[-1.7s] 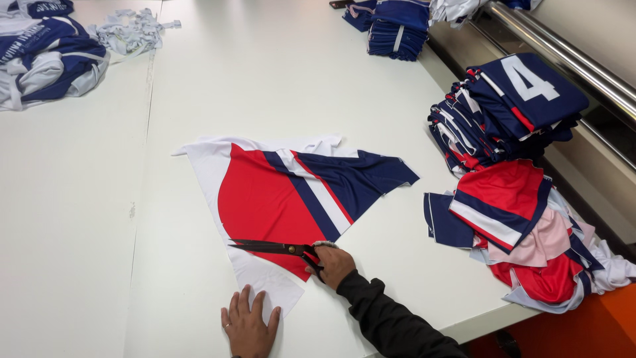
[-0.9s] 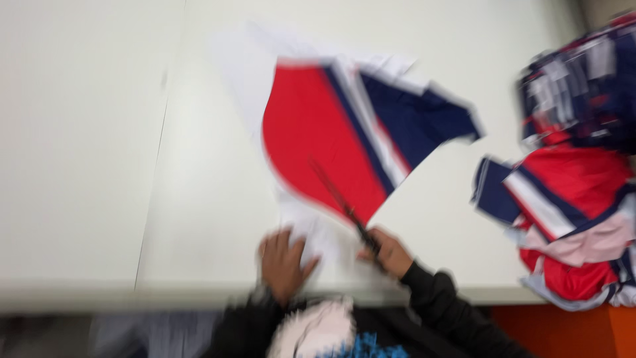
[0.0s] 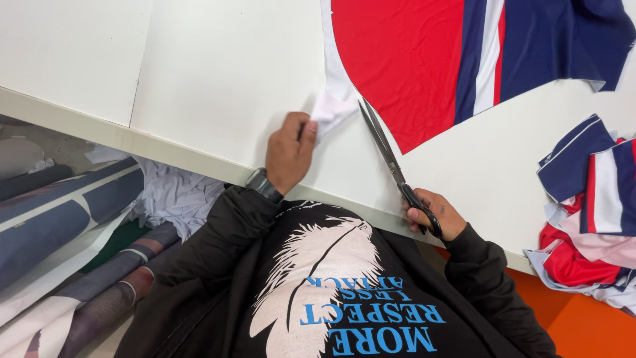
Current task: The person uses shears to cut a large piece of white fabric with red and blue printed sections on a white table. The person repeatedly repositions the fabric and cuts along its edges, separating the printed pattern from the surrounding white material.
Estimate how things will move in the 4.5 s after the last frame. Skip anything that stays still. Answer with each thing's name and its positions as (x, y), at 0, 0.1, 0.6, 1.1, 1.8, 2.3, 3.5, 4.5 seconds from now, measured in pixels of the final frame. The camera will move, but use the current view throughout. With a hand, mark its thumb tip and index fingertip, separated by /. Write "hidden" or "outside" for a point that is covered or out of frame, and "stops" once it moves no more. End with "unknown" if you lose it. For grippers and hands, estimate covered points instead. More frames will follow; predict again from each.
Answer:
black-handled metal shears: (395, 171) (391, 169) (388, 144) (381, 139) (380, 143) (375, 148) (366, 136) (372, 127)
white fabric with red and navy print: (447, 55) (446, 58) (454, 54) (450, 51) (444, 50) (442, 45) (437, 40) (446, 38)
left hand: (313, 125)/(309, 126) (301, 121)/(298, 125) (320, 149)/(312, 142) (319, 152)/(311, 145) (319, 155)/(312, 149) (318, 155)/(311, 149) (281, 140)/(275, 137) (276, 136)/(272, 133)
right hand: (409, 211)/(407, 211) (406, 207)/(405, 208) (398, 179)/(397, 186) (390, 174)/(392, 182) (389, 175)/(394, 187) (378, 179)/(385, 190) (368, 162)/(372, 179) (373, 152)/(376, 173)

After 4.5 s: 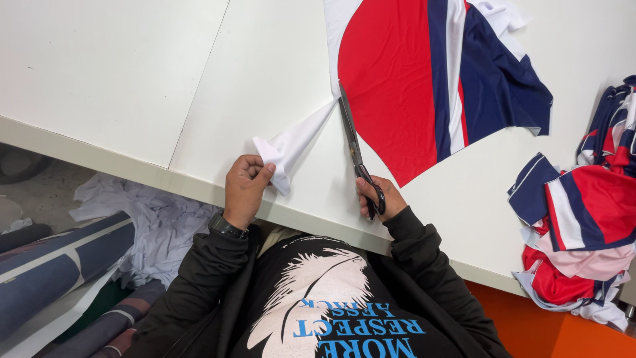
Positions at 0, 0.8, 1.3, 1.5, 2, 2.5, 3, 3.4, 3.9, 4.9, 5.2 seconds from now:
black-handled metal shears: (356, 155) (352, 155) (355, 155) (354, 152) (353, 148) (353, 145) (353, 145) (352, 146) (350, 146) (404, 183) (409, 194)
white fabric with red and navy print: (412, 82) (414, 77) (422, 75) (423, 75) (422, 74) (423, 75) (424, 75) (424, 74) (426, 74) (443, 105) (446, 99)
left hand: (271, 165)/(267, 163) (273, 163)/(268, 161) (260, 157)/(256, 155) (260, 158)/(256, 156) (262, 160)/(258, 158) (263, 161)/(259, 159) (263, 160)/(259, 158) (263, 161)/(259, 159) (263, 161)/(260, 157) (328, 121)/(327, 104) (322, 135)/(321, 128)
right hand: (359, 177)/(362, 196) (351, 175)/(355, 194) (356, 175)/(355, 194) (353, 171)/(355, 191) (352, 167)/(353, 188) (354, 166)/(352, 186) (354, 164)/(353, 185) (351, 164)/(351, 185) (348, 162)/(348, 182) (393, 215)/(422, 205) (402, 224)/(429, 216)

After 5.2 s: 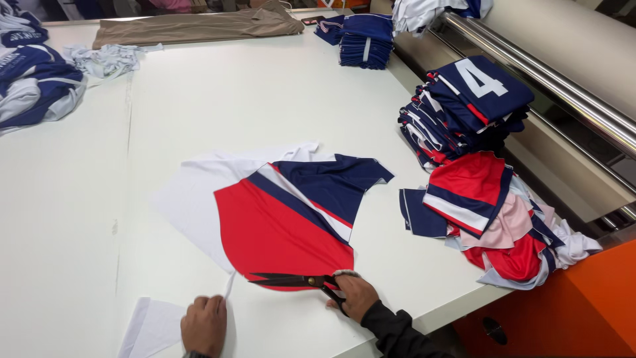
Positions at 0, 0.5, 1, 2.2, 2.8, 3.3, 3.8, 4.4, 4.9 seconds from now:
black-handled metal shears: (310, 281) (342, 260) (342, 265) (336, 266) (337, 271) (308, 309) (299, 313) stops
white fabric with red and navy print: (278, 214) (276, 206) (270, 218) (268, 216) stops
left hand: (223, 303)/(220, 299) (241, 300)/(241, 295) (240, 304)/(236, 300) (256, 311)/(249, 305) (258, 307)/(250, 302) (254, 304)/(249, 304) stops
right hand: (326, 306)/(338, 282) (351, 285)/(363, 262) (346, 291)/(360, 271) (342, 292)/(356, 271) (336, 308)/(342, 286) (326, 348)/(332, 338) (318, 348)/(321, 342) (322, 336)/(325, 341) (320, 333)/(321, 339)

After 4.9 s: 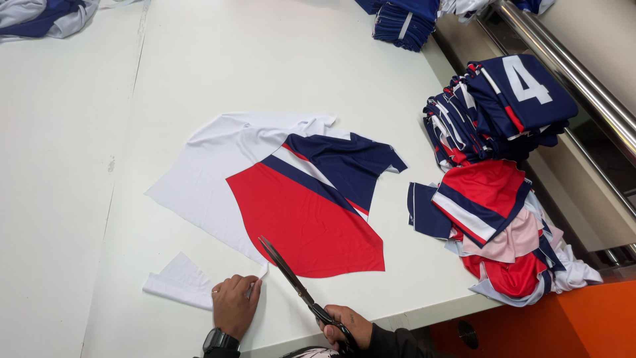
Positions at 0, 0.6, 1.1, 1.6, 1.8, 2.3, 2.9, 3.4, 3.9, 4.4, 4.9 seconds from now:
black-handled metal shears: (304, 295) (303, 293) (309, 300) (329, 304) (328, 310) (311, 309) stops
white fabric with red and navy print: (282, 194) (286, 195) (287, 197) (282, 207) (288, 205) (289, 214) (287, 214) (289, 217) (286, 217) stops
left hand: (259, 282)/(255, 282) (262, 283)/(259, 282) (265, 284)/(261, 284) (265, 298)/(260, 300) (266, 294)/(261, 294) (266, 297)/(262, 295) (266, 298)/(263, 296) stops
right hand: (327, 324)/(325, 328) (325, 322)/(326, 327) (330, 327)/(330, 330) (351, 334)/(350, 336) (350, 341)/(356, 345) (327, 331)/(338, 340) (327, 327)/(338, 333) (331, 326)/(341, 332) (329, 326)/(340, 333) stops

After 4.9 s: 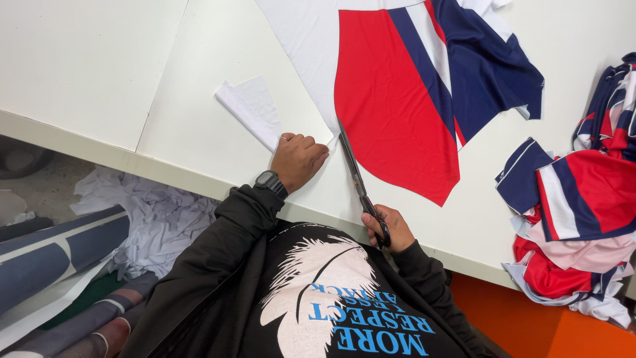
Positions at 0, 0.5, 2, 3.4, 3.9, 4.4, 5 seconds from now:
black-handled metal shears: (361, 186) (358, 186) (355, 173) (356, 165) (352, 162) (374, 180) (371, 162)
white fabric with red and navy print: (397, 81) (399, 81) (406, 80) (423, 81) (425, 75) (450, 94) (443, 54)
left hand: (326, 155)/(324, 153) (326, 153)/(324, 152) (311, 139)/(307, 140) (304, 130)/(300, 131) (306, 130)/(302, 131) (309, 110)/(303, 93) (349, 104)/(350, 92)
right hand: (363, 213)/(366, 223) (359, 213)/(364, 225) (355, 196)/(357, 214) (351, 183)/(350, 204) (347, 182)/(344, 201) (373, 200)/(365, 216) (351, 161)/(347, 176)

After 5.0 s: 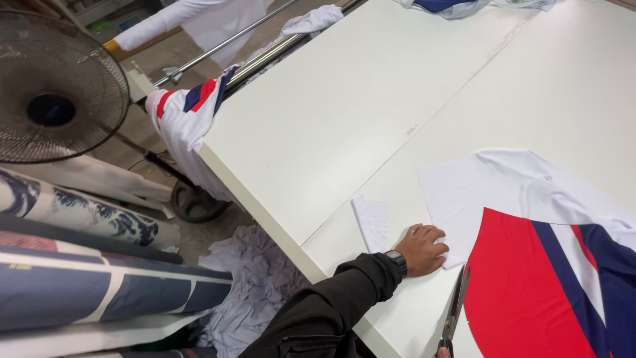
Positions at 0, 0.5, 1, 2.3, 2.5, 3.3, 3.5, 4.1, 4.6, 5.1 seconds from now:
black-handled metal shears: (450, 323) (437, 326) (437, 300) (435, 297) (439, 291) (443, 284) (443, 284) (447, 276) stops
white fabric with red and navy print: (532, 254) (510, 248) (504, 257) (505, 255) (502, 254) stops
left hand: (442, 263)/(444, 255) (423, 251)/(425, 240) (425, 255)/(425, 248) stops
right hand: (431, 314)/(421, 328) (434, 356)/outside (427, 319)/(419, 341) (427, 312)/(417, 333) (435, 307)/(421, 329) (436, 299)/(429, 323) (434, 300)/(430, 322) (443, 292)/(435, 314) (442, 290)/(436, 311) (438, 288)/(433, 309)

